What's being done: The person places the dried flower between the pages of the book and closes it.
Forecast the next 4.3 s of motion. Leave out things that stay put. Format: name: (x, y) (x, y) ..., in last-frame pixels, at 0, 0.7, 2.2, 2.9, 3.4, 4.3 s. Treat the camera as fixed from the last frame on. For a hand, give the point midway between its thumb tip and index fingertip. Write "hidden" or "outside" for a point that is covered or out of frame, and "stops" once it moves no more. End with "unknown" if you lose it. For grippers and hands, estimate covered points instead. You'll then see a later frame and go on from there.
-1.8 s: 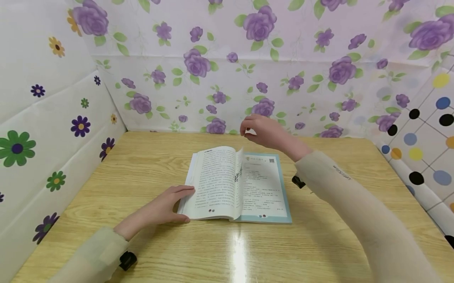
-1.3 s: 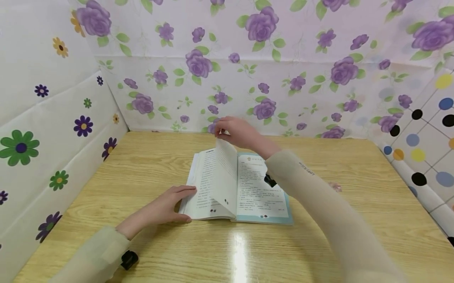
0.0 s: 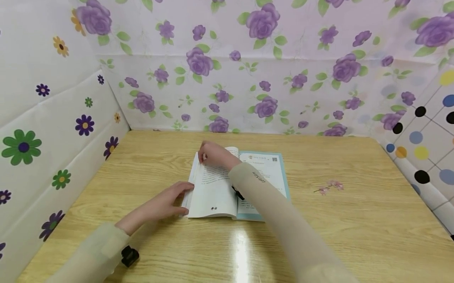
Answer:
pink dried flower sprig: (330, 187) (330, 187) hidden (327, 188) (322, 190) (319, 179)
right hand: (200, 162) (199, 162) (266, 149) (313, 184) (312, 191) (310, 191)

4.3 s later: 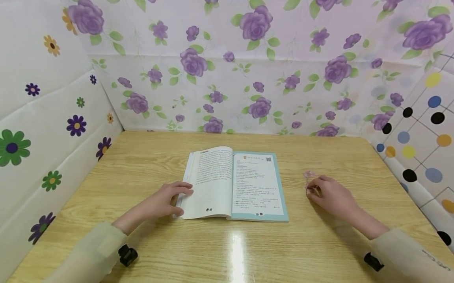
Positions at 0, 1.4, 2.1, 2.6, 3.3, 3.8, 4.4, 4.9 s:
pink dried flower sprig: (309, 178) (303, 184) (301, 186) (301, 186) (301, 183) (291, 171) (266, 172) (249, 175)
right hand: (303, 190) (314, 190) (313, 188) (313, 187) (312, 181) (302, 169) (279, 167) (260, 169)

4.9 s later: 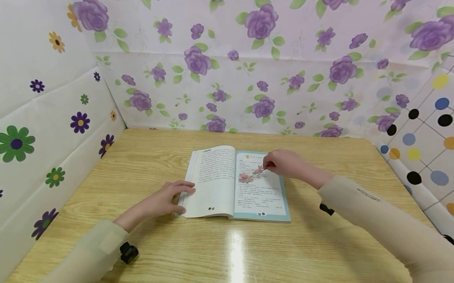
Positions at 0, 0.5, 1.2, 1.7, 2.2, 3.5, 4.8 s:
left hand: (189, 199) (189, 199) (189, 199) (189, 199) (190, 199) (189, 200) (190, 189)
right hand: (263, 169) (258, 166) (257, 167) (256, 168) (257, 169) (268, 174) (279, 189)

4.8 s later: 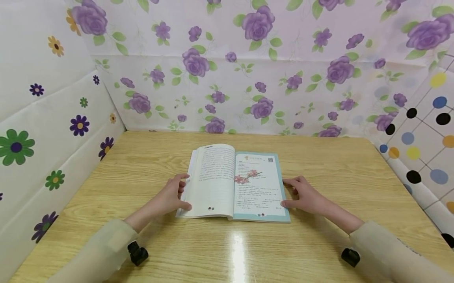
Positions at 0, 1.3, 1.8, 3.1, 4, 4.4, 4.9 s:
yellow-covered book: (234, 183) (236, 182) (236, 181) (238, 179) (242, 178) (249, 179) (257, 186)
left hand: (189, 190) (197, 181) (194, 176) (203, 169) (210, 157) (225, 155) (250, 157)

